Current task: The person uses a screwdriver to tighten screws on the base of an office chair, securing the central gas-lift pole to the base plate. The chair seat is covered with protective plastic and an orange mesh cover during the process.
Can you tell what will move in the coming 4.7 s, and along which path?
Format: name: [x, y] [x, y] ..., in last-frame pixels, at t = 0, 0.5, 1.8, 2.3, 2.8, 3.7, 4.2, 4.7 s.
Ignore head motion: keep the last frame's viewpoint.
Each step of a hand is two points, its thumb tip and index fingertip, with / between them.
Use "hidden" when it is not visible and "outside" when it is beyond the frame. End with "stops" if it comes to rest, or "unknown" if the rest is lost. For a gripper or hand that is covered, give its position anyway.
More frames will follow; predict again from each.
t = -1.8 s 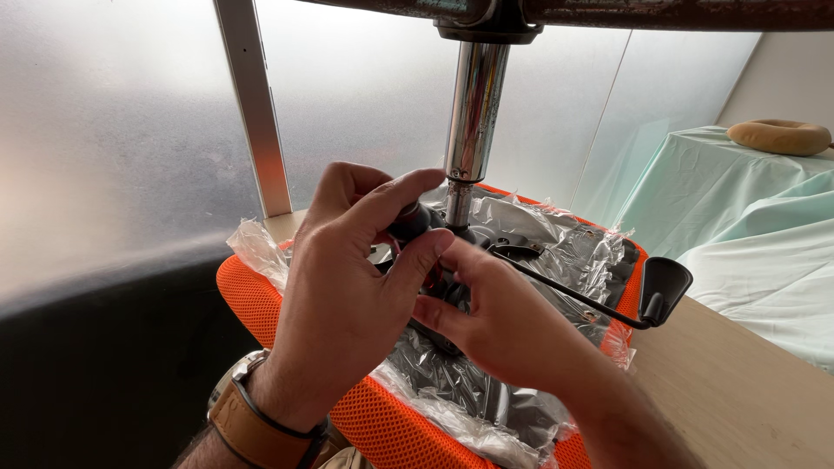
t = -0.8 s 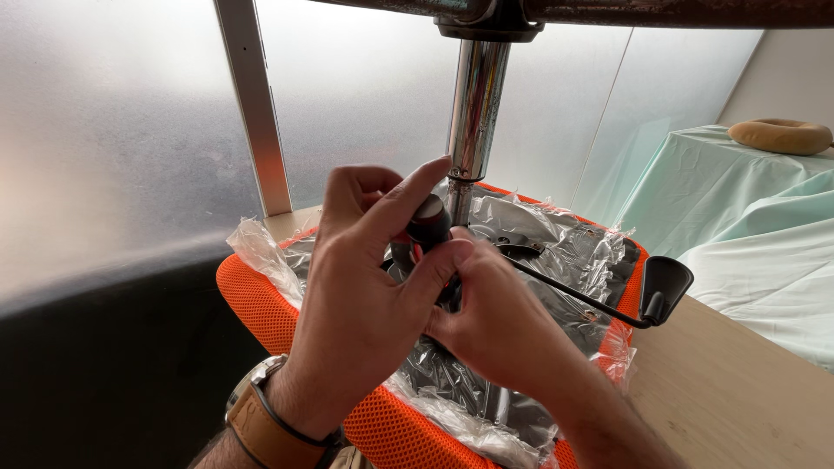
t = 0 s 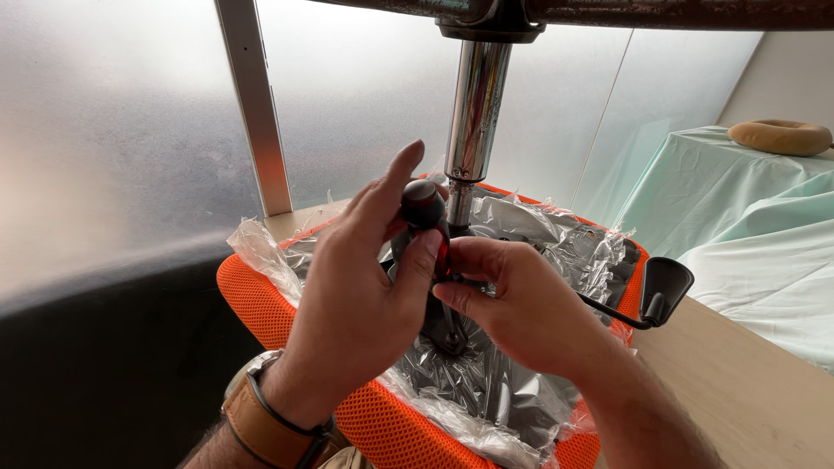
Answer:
black and red screwdriver: [434, 250] [427, 249] [419, 254] [415, 253] [417, 251] [415, 251] [422, 260] [426, 256]
left hand: [433, 234]/[418, 139] [436, 237]/[415, 146] [439, 241]/[416, 161] [445, 238]/[383, 141] [429, 232]/[394, 137] [447, 236]/[393, 140] [433, 248]/[424, 153] [452, 242]/[429, 147]
right hand: [428, 290]/[417, 263] [414, 297]/[406, 245] [411, 312]/[414, 278] [420, 297]/[433, 268] [425, 299]/[425, 268] [418, 301]/[428, 262] [411, 305]/[415, 272] [430, 301]/[418, 284]

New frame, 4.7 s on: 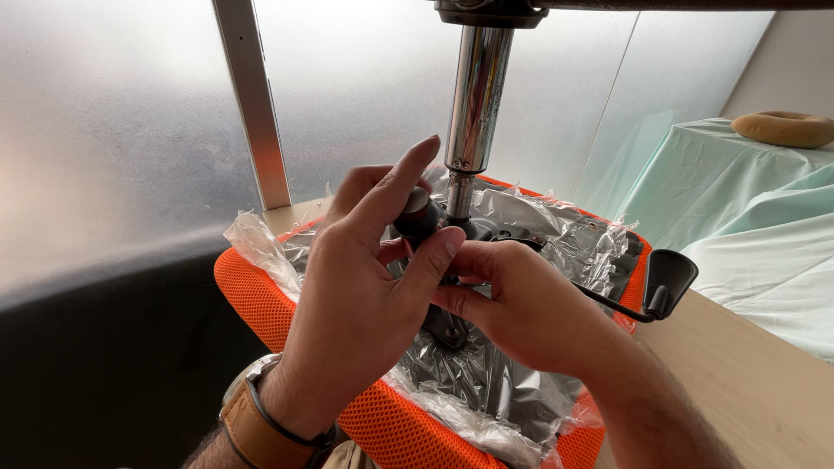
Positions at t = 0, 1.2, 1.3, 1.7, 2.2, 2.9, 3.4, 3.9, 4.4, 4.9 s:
left hand: [454, 235]/[430, 138] [445, 233]/[434, 182] [450, 244]/[462, 187] [430, 220]/[367, 178] [441, 224]/[432, 163] [429, 218]/[417, 140] [451, 230]/[399, 175] [434, 222]/[423, 171] [440, 228]/[418, 168] [444, 233]/[430, 159]
right hand: [432, 295]/[420, 278] [417, 291]/[415, 274] [424, 302]/[432, 275] [396, 294]/[418, 271] [414, 285]/[433, 266] [408, 286]/[429, 250] [422, 288]/[414, 272] [409, 295]/[415, 273] [412, 288]/[414, 262] [430, 288]/[421, 268]

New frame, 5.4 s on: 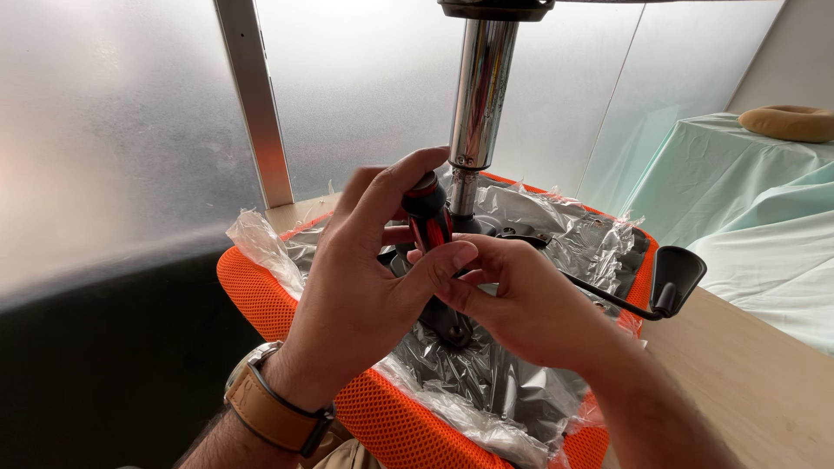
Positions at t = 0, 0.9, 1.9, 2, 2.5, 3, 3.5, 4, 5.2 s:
left hand: [467, 249]/[441, 152] [457, 237]/[443, 145] [448, 228]/[434, 134] [448, 232]/[435, 139] [436, 223]/[425, 135] [457, 228]/[452, 138] [448, 224]/[441, 130] [449, 229]/[436, 140] [459, 231]/[443, 134]
right hand: [433, 288]/[417, 264] [436, 287]/[427, 260] [420, 288]/[443, 263] [427, 290]/[435, 246] [422, 284]/[441, 266] [423, 282]/[426, 253] [435, 282]/[422, 251] [426, 281]/[414, 247] [428, 294]/[424, 256]

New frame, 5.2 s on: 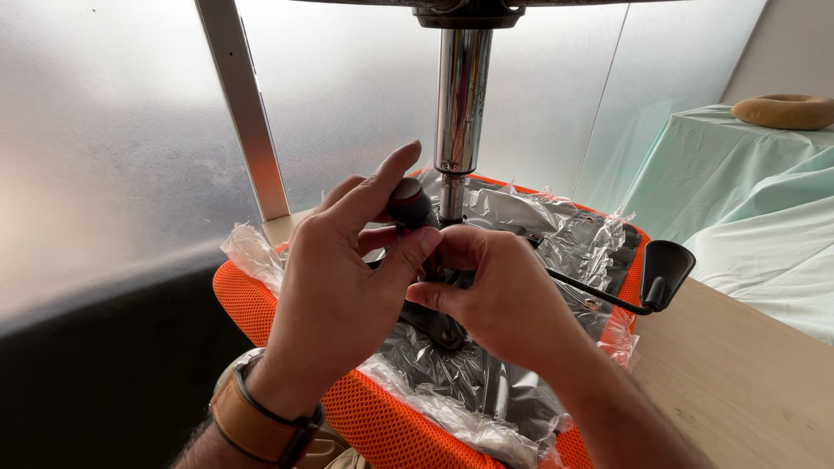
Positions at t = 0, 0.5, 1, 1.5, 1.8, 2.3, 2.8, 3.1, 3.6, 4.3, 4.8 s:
left hand: [438, 234]/[419, 140] [435, 235]/[420, 168] [453, 240]/[422, 159] [465, 243]/[429, 163] [435, 231]/[415, 132] [427, 234]/[409, 155] [440, 239]/[422, 149] [426, 237]/[419, 137] [428, 238]/[422, 144] [429, 243]/[429, 150] [436, 248]/[441, 150]
right hand: [415, 298]/[412, 261] [419, 292]/[412, 274] [416, 296]/[402, 263] [424, 307]/[407, 274] [413, 284]/[420, 258] [415, 290]/[403, 253] [415, 292]/[407, 272] [424, 290]/[443, 256] [414, 293]/[436, 265] [426, 299]/[441, 269] [421, 287]/[445, 263]

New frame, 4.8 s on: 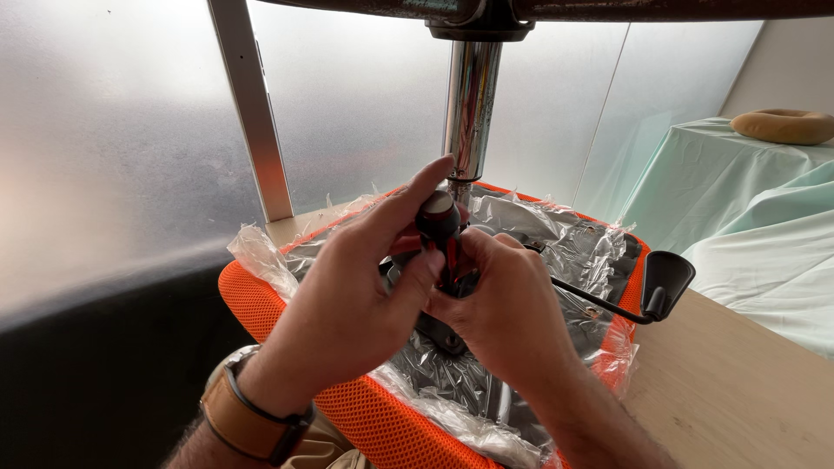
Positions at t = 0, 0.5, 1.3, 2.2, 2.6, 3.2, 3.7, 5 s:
black and red screwdriver: [446, 254] [434, 251] [424, 252] [418, 251] [421, 248] [424, 260] [436, 270] [300, 216]
small metal screw: [452, 341] [453, 341] [450, 345] hidden hidden [455, 337] [514, 251] hidden
left hand: [446, 254]/[454, 156] [438, 242]/[427, 143] [435, 238]/[419, 153] [397, 210]/[390, 142] [443, 251]/[424, 183] [442, 248]/[423, 167] [450, 257]/[441, 184] [343, 187]/[306, 141]
right hand: [426, 291]/[451, 268] [415, 290]/[412, 262] [420, 298]/[426, 269] [412, 290]/[420, 273] [413, 296]/[421, 263] [427, 306]/[420, 274] [507, 265]/[508, 241] [415, 333]/[466, 274]

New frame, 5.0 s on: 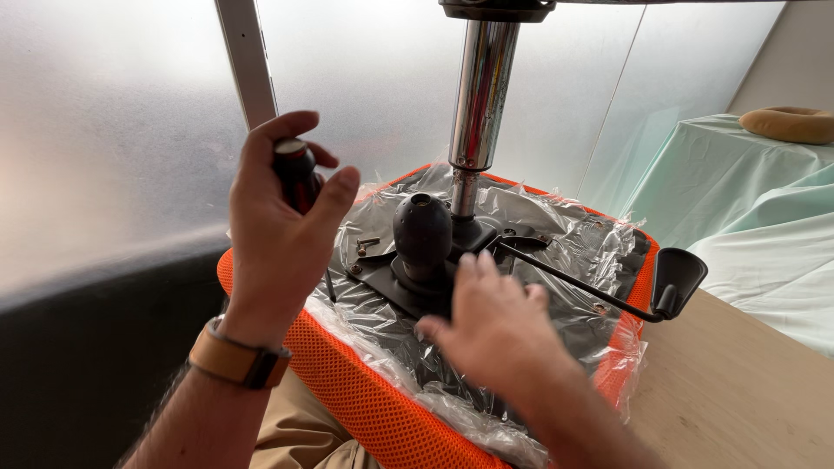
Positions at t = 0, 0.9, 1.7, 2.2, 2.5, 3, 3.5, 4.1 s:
black and red screwdriver: [306, 205] [366, 158] [285, 187] [308, 226] [286, 224] [285, 225] [315, 229] [406, 287]
orange mesh office chair: [464, 258] [468, 260] [471, 247] [472, 254] [470, 261] [474, 270] [481, 266] [473, 269]
left hand: [351, 176]/[314, 127] [408, 149]/[386, 134] [275, 144]/[251, 111] [321, 196]/[305, 166] [290, 186]/[276, 150] [292, 192]/[274, 153] [325, 214]/[292, 189] [334, 231]/[335, 209]
right hand: [420, 327]/[471, 267] [375, 412]/[363, 323] [465, 208]/[555, 170] [440, 203]/[457, 199] [443, 219]/[457, 209] [474, 226]/[478, 213] [448, 196]/[493, 130] [421, 301]/[438, 280]

